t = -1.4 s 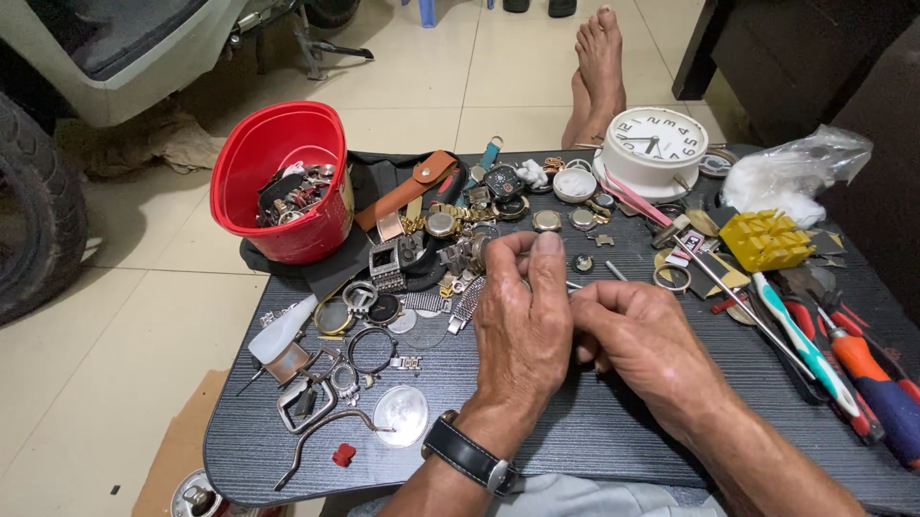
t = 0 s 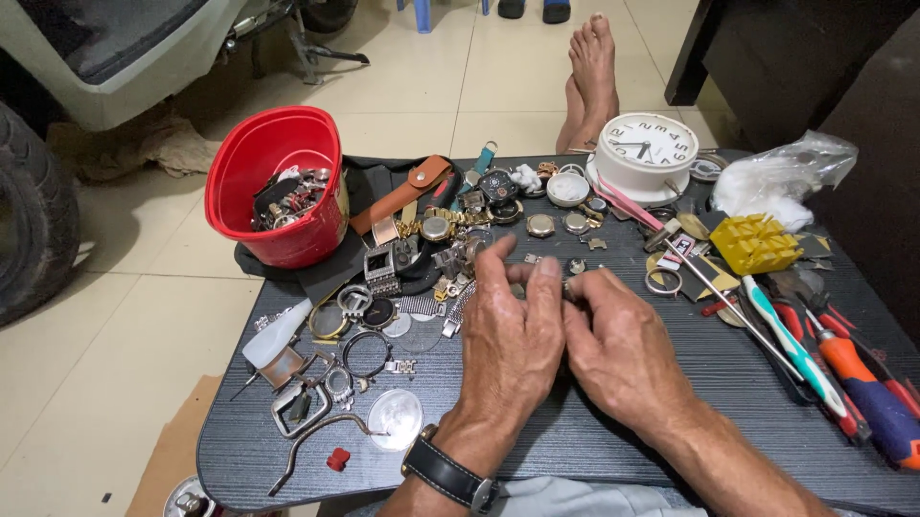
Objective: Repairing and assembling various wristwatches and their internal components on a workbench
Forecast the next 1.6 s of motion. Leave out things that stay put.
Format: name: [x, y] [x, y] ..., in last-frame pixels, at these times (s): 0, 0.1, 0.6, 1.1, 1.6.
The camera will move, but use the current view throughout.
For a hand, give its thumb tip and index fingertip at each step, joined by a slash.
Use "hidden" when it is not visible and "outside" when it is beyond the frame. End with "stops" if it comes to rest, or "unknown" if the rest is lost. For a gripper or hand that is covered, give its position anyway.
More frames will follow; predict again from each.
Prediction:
silver metal wristwatch: [566, 292] [566, 316] [575, 298] [585, 292] [587, 289]
left hand: [549, 270]/[510, 243] [540, 283]/[544, 278] [565, 291]/[574, 302] stops
right hand: [565, 311]/[567, 314] [571, 299]/[571, 307] [578, 273]/[581, 283] [582, 266]/[576, 275] [585, 271]/[580, 274]

